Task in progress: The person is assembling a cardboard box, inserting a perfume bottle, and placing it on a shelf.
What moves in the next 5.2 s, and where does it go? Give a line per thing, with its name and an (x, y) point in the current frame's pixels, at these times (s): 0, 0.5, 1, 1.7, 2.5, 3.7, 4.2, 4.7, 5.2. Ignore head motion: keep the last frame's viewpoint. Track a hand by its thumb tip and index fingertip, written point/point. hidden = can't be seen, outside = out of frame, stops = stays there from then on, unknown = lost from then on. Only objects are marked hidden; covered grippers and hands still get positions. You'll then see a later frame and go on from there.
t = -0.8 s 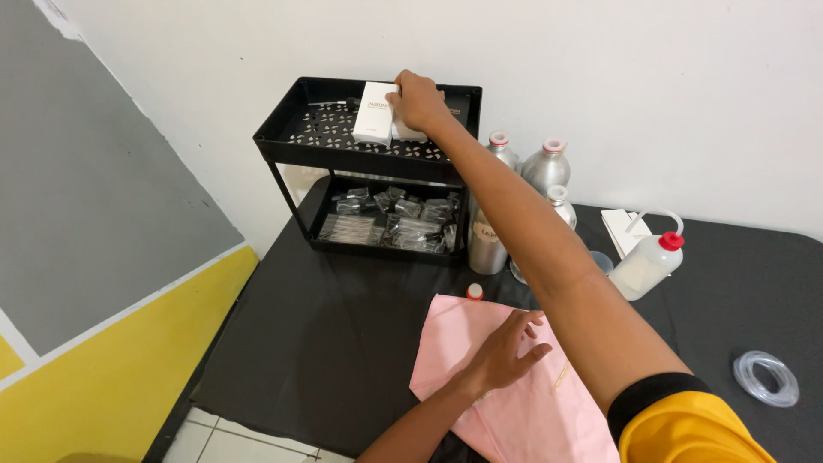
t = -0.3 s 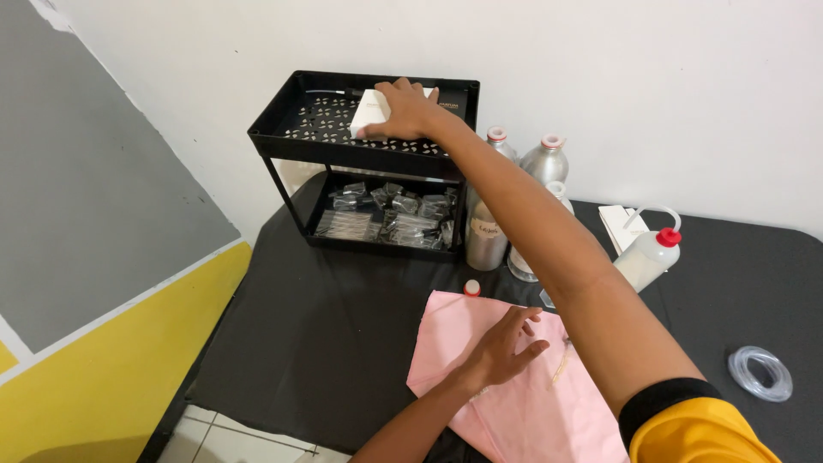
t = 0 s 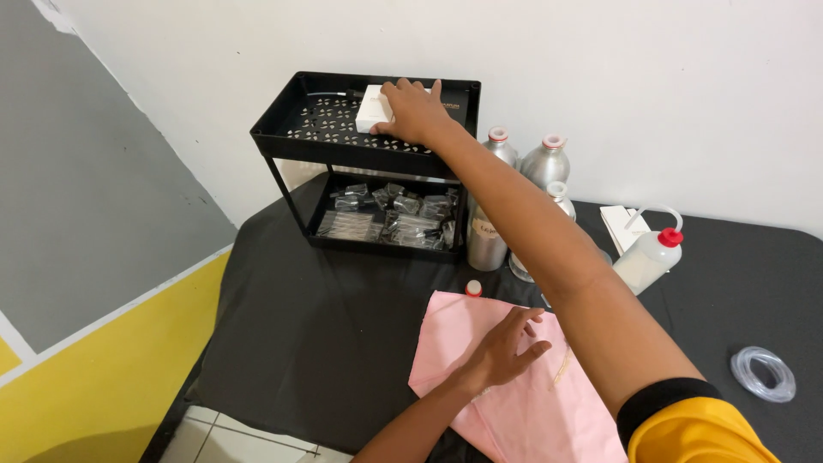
clear plastic syringe with thin tube: hidden hidden (578, 319) (578, 319) (591, 324) (581, 332) (592, 330) (677, 318) (590, 333)
left hand: (546, 342)/(543, 316) (545, 343)/(542, 317) (542, 342)/(540, 315) (540, 336)/(543, 326) (543, 343)/(548, 334) (562, 293)/(558, 277) (485, 286)/(483, 272) (476, 295)/(479, 280) (492, 278)/(482, 252)
right hand: (368, 132)/(382, 96) (367, 125)/(386, 105) (414, 144)/(416, 113) (576, 338)/(575, 331) (589, 340)/(583, 320) (583, 343)/(585, 322) (591, 337)/(595, 319) (683, 327)/(683, 311) (584, 339)/(587, 324)

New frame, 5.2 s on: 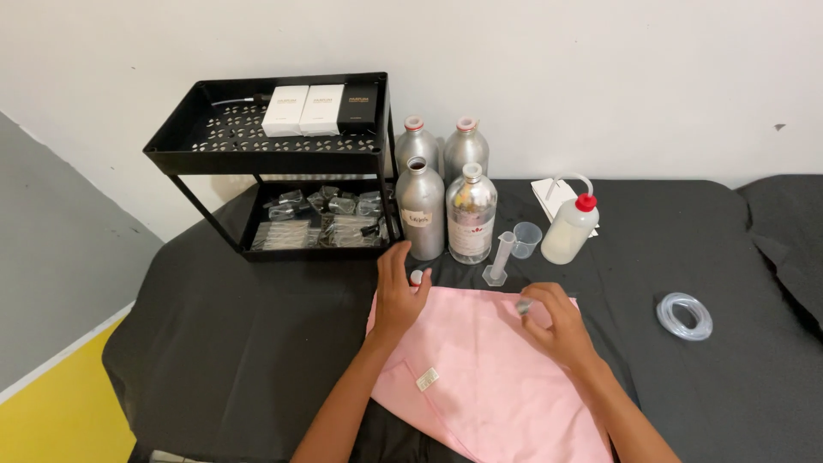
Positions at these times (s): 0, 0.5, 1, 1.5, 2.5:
clear plastic syringe with thin tube: (526, 306) (509, 311) (544, 286) (530, 112) (413, 139)
left hand: (426, 268)/(411, 244) (464, 287)/(458, 265) (464, 309)/(464, 307) (457, 303)/(461, 305) (456, 303)/(459, 304)
right hand: (521, 313)/(522, 298) (516, 319)/(512, 301) (548, 289)/(572, 261) (538, 104)/(577, 71) (411, 111)/(397, 114)

